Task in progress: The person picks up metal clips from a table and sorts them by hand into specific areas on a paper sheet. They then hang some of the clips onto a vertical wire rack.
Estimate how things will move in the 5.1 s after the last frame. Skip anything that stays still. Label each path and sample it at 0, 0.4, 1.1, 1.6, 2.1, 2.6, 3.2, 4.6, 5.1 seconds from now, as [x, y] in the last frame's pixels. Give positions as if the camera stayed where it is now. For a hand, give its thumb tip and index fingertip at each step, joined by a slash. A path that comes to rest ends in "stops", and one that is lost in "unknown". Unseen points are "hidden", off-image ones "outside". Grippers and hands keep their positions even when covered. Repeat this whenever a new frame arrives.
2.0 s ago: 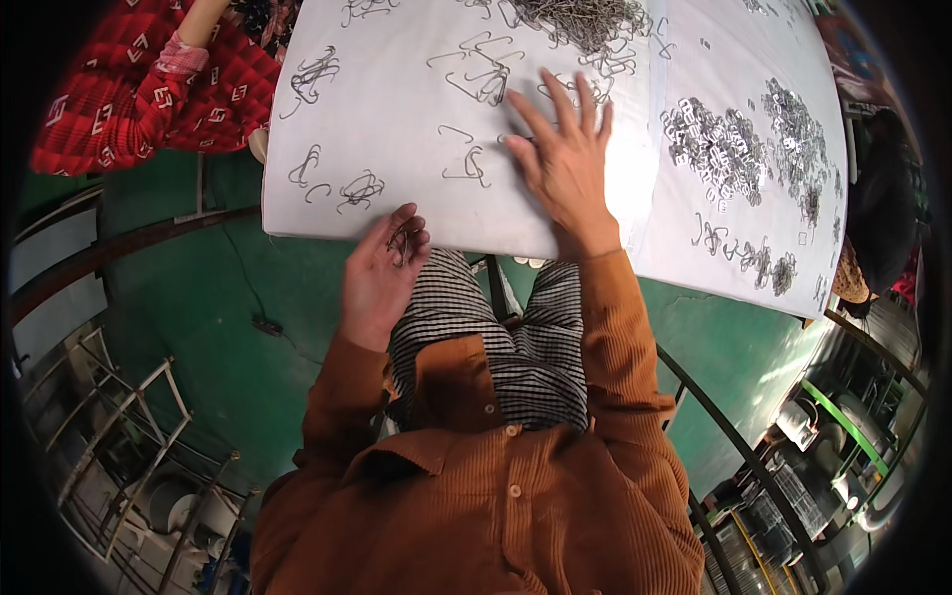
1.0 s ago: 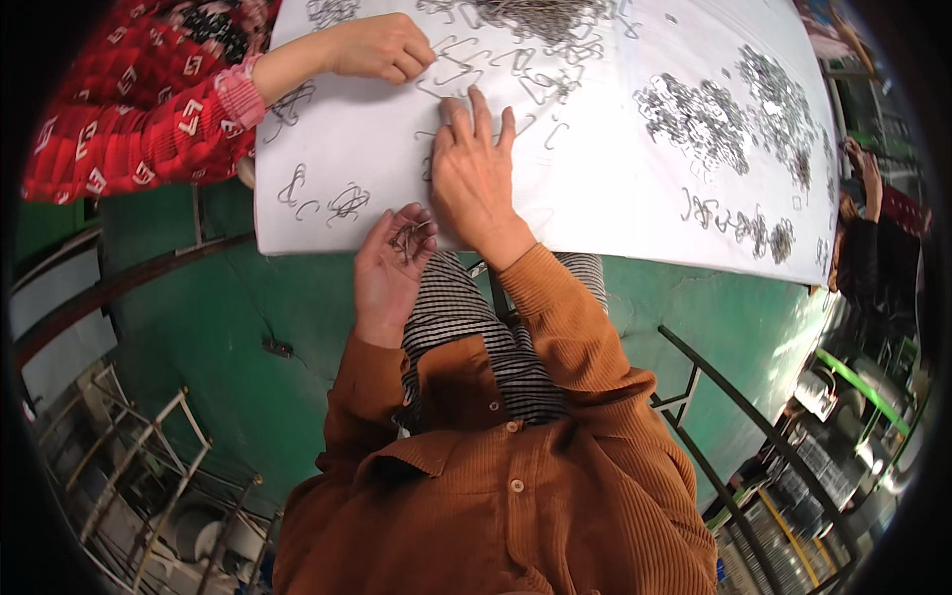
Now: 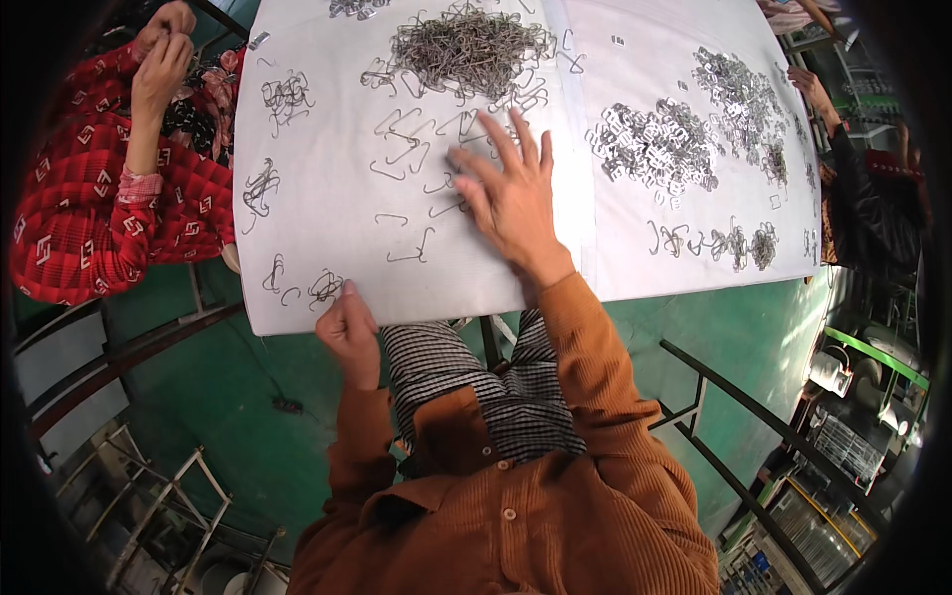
bunch of wire hooks: hidden hidden hidden [446, 227] [454, 165] [454, 153] [440, 211] [455, 274] [455, 267]
left hand: [342, 285]/[362, 330] [375, 283]/[384, 309] [363, 284]/[379, 319] [417, 193]/[454, 186] [431, 131]/[459, 127] [432, 122]/[464, 110] [420, 180]/[446, 161] [433, 249]/[480, 249] [415, 226]/[476, 222]
right hand: [452, 186]/[459, 151] [537, 122]/[548, 96] [539, 83]/[542, 81] [531, 81]/[533, 78] [515, 69]/[524, 70] [502, 77]/[510, 75] [522, 68]/[530, 54] outside [468, 203]/[457, 195]

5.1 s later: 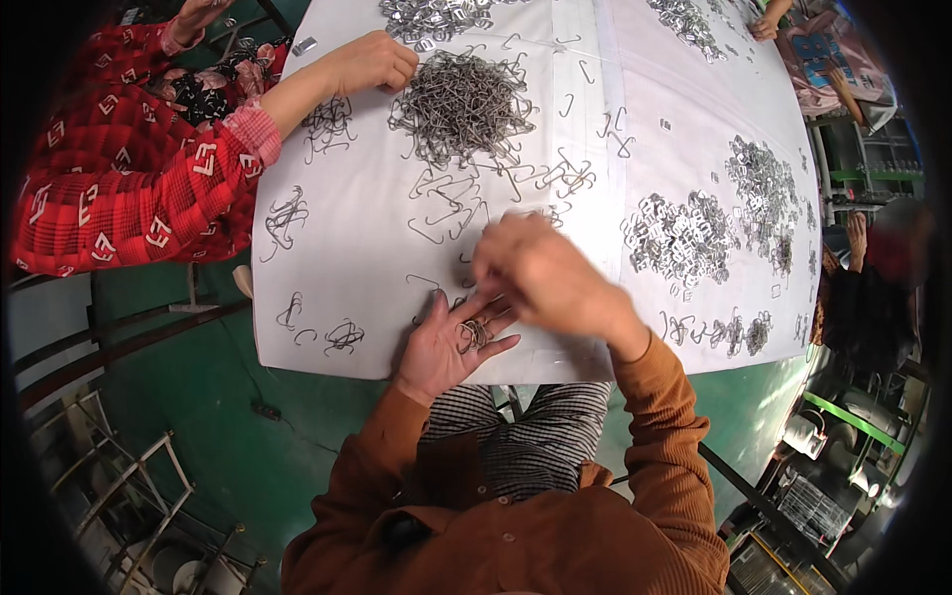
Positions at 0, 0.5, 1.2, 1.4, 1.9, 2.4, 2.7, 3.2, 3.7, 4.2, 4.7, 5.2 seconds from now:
bunch of wire hooks: [473, 333] [472, 334] [600, 368] [630, 375] [689, 389] [758, 330] stops
small flat metal clip: hidden hidden hidden hidden hidden hidden hidden hidden [618, 251] [565, 324] [537, 317] [534, 323]
left hand: [440, 288]/[498, 289] [458, 300]/[505, 290] [559, 388]/[555, 391] [613, 406]/[605, 402] [668, 405]/[684, 390] [445, 322]/[457, 299] [472, 321]/[492, 309] [484, 329]/[502, 320] [486, 324]/[502, 315] [555, 324]/[566, 299] [530, 319]/[527, 305] [525, 332]/[524, 304]
right hand: [501, 283]/[494, 276] [518, 118]/[518, 91] [561, 342]/[513, 331] [604, 364]/[568, 342] [712, 368]/[704, 372] [788, 313]/[768, 308] [749, 296]/[740, 290] [580, 284]/[602, 251] [610, 255]/[619, 251] [572, 328]/[569, 316] [542, 338]/[547, 309] [552, 334]/[556, 335]

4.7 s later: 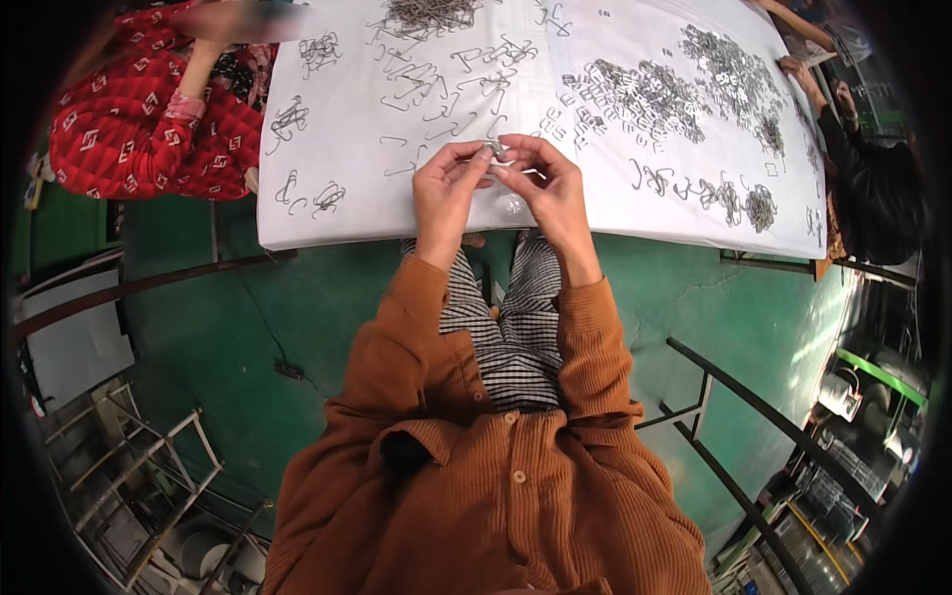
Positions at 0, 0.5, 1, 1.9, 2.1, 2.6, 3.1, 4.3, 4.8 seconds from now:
small flat metal clip: [495, 153] [489, 154] [490, 170] [419, 152] [448, 150] [502, 161] [557, 207] hidden hidden
bent wire hook: hidden hidden hidden hidden [490, 159] [514, 158] [559, 211] hidden hidden
small flat metal clip: hidden hidden hidden hidden hidden hidden [529, 141] [468, 169] [399, 146]
left hand: [487, 153]/[487, 149] [483, 163]/[483, 145] [479, 170]/[490, 153] [419, 158]/[410, 142] [445, 156]/[444, 137] [497, 170]/[490, 137] [523, 150]/[530, 135] [458, 173]/[459, 145] [388, 151]/[392, 134]
right hand: [501, 168]/[503, 145] [507, 159]/[510, 158] [518, 155]/[517, 154] [509, 151]/[502, 145] [490, 164]/[488, 165] [517, 155]/[517, 160] [567, 199]/[567, 201] [496, 179]/[487, 175] [487, 123]/[482, 119]

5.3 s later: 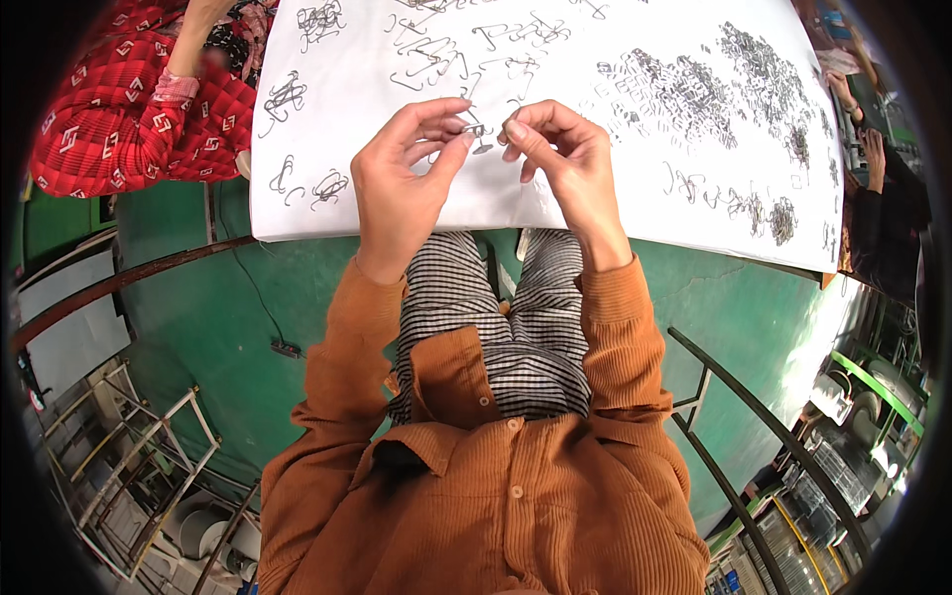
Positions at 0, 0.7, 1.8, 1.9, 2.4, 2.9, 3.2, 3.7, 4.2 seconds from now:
small flat metal clip: [476, 131] [591, 240] hidden hidden hidden hidden hidden hidden hidden
small flat metal clip: hidden hidden [503, 233] [493, 241] [486, 249] [536, 263] [550, 262] hidden hidden
bent wire hook: hidden hidden [478, 126] [478, 126] [479, 135] [559, 275] [571, 267] hidden hidden
left hand: [468, 141]/[463, 107] [536, 150]/[545, 136] [487, 237]/[490, 222] [475, 245]/[478, 229] [470, 256]/[470, 242] [521, 269]/[523, 256] [528, 269]/[537, 256] [585, 130]/[591, 119] [515, 238]/[521, 220]
right hand: [507, 130]/[505, 130] [597, 250]/[604, 250] [515, 238]/[520, 236] [524, 216]/[526, 213] [488, 133]/[493, 123] [553, 262]/[555, 258] [558, 263]/[567, 260] [568, 286]/[575, 284] [530, 245]/[538, 244]

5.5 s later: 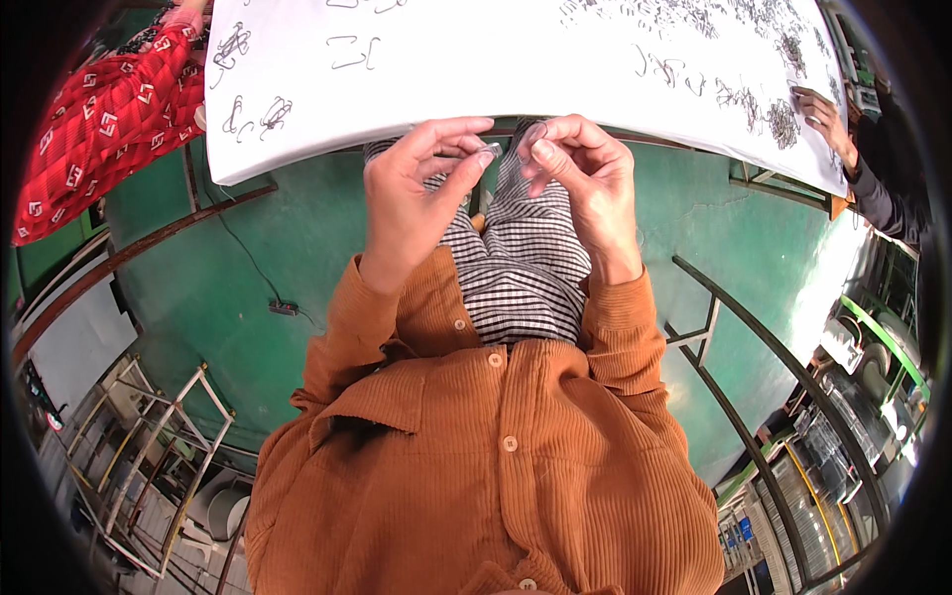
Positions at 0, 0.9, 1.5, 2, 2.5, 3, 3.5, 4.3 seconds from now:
small flat metal clip: hidden [587, 4] [452, 119] [414, 151] [405, 159] [455, 148] [496, 148] hidden
bent wire hook: [369, 52] [369, 52] [369, 52] [369, 52] [418, 57] [487, 167] [503, 152] hidden
left hand: [483, 158]/[484, 124] [574, 22]/[581, 11] [440, 128]/[442, 100] [402, 164]/[395, 137] [396, 171]/[391, 147] [443, 162]/[445, 130] [482, 166]/[486, 130] [493, 76]/[504, 62]
right hand: [532, 144]/[530, 139] [522, 176]/[536, 171] [471, 155]/[480, 148] [439, 123]/[436, 116] [443, 48]/[434, 44] [492, 172]/[495, 161] [505, 161]/[513, 147] [501, 179]/[512, 175]

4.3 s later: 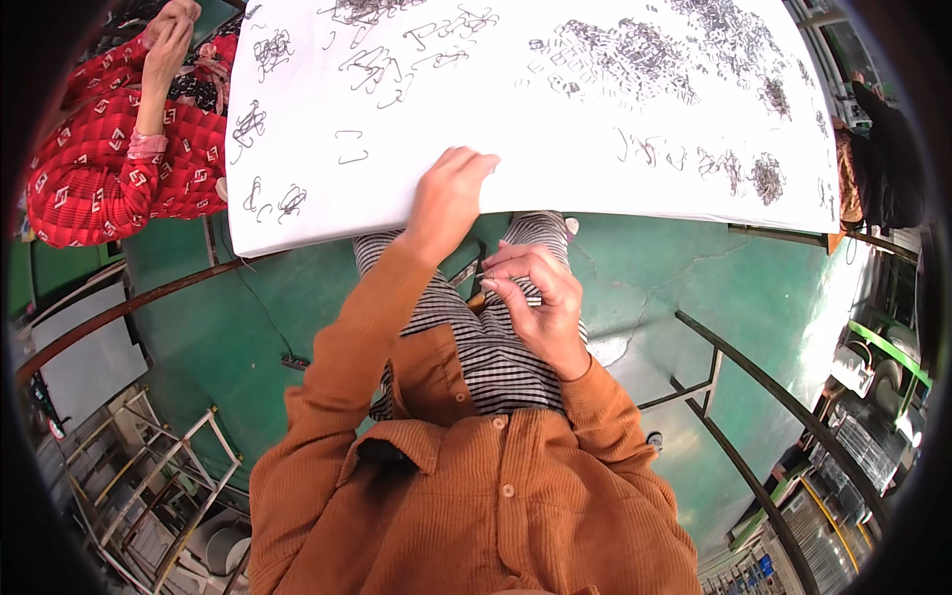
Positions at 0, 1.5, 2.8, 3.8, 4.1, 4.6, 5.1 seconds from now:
small flat metal clip: hidden hidden hidden hidden [502, 81] [466, 157] [442, 232]
left hand: [484, 170]/[494, 157] [422, 274]/[424, 259] [400, 96]/[403, 90] [631, 26]/[630, 22] [507, 83]/[511, 74] [471, 165]/[472, 154] [433, 237]/[432, 222]
right hand: [489, 278]/[498, 275] [467, 202]/[466, 198] [459, 291]/[470, 283] [500, 263]/[506, 261] [485, 264]/[491, 261] [474, 267]/[474, 264] [452, 249]/[455, 249]

